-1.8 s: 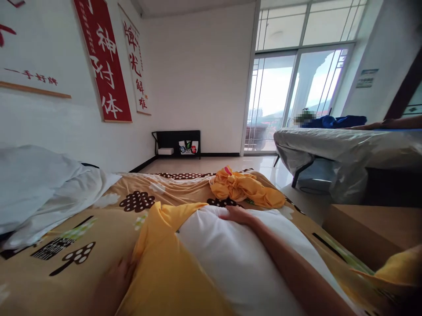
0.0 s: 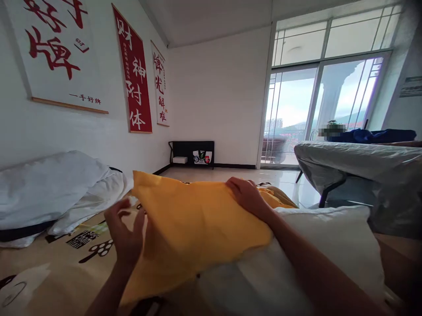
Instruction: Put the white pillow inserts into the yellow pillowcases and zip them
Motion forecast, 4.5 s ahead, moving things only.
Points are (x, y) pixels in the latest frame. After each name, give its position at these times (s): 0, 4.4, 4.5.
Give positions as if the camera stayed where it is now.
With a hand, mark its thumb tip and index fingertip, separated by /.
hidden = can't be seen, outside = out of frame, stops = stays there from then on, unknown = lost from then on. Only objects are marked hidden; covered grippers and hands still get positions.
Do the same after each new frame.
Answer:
white pillow insert: (293, 259) (276, 254) (276, 257)
yellow pillowcase: (191, 228) (172, 247) (174, 245)
left hand: (149, 212)/(144, 205) (155, 232)/(156, 231) (154, 234)/(154, 233)
right hand: (225, 186)/(223, 194) (202, 210)/(210, 217) (201, 206)/(209, 216)

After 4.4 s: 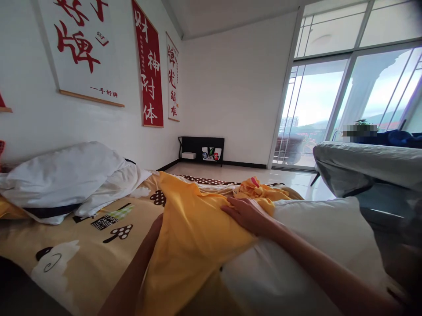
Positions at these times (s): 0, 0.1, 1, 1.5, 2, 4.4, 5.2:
white pillow insert: (303, 255) (303, 257) (301, 259) (304, 260) hidden (263, 264) (267, 272)
yellow pillowcase: (191, 237) (194, 236) (192, 222) (194, 220) (200, 215) (176, 279) (168, 241)
left hand: (174, 222)/(174, 221) (173, 224)/(172, 223) (160, 231)/(160, 229) (160, 230)/(165, 229) (182, 226)/(177, 222) (207, 209)/(208, 200) (212, 205)/(214, 203)
right hand: (222, 205)/(229, 212) (221, 201)/(229, 211) (221, 196)/(230, 204) (245, 202)/(252, 208) unknown

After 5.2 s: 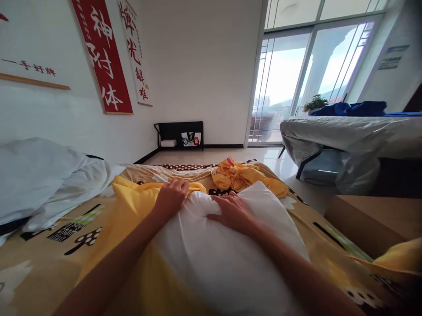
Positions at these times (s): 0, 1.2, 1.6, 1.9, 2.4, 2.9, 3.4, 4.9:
white pillow insert: (234, 246) (254, 274) (250, 244) (301, 202) (317, 231) (299, 217) (299, 219) (286, 227)
yellow pillowcase: (132, 241) (133, 229) (157, 209) (184, 182) (201, 209) (196, 207) (190, 203) (194, 212)
left hand: (182, 193)/(184, 190) (220, 226)/(226, 224) (117, 175)/(109, 164) unknown
right hand: (209, 216)/(211, 203) (222, 218)/(212, 201) (246, 185)/(235, 180) (275, 180)/(255, 171) (228, 184)/(224, 158) (194, 176)/(196, 183) (197, 171)/(200, 178) (166, 189)/(164, 193)

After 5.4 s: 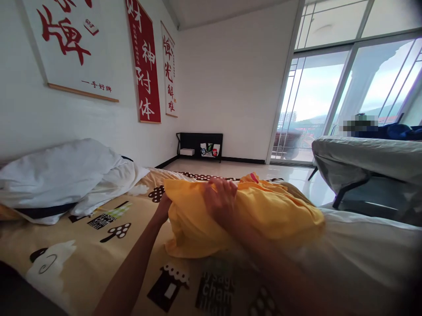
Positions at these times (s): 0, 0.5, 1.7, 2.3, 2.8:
white pillow insert: (343, 259) (341, 256) (336, 244) (341, 247) (348, 241)
yellow pillowcase: (231, 219) (233, 217) (224, 223) (226, 217) (228, 228)
left hand: (183, 198)/(181, 193) (172, 212)/(171, 209) (190, 201)/(188, 205) (179, 237)/(179, 244) (173, 230)/(178, 227)
right hand: (207, 192)/(201, 189) (183, 199)/(186, 196) (212, 178)/(211, 183) (220, 172)/(217, 175) (207, 181)/(204, 185)

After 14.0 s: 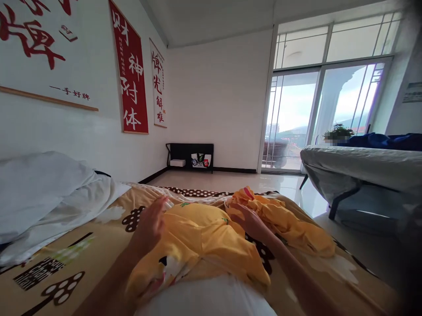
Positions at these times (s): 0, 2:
white pillow insert: (208, 298) (212, 286)
left hand: (161, 220)/(168, 201) (209, 283)/(204, 300)
right hand: (231, 218)/(226, 208) (235, 275)/(231, 277)

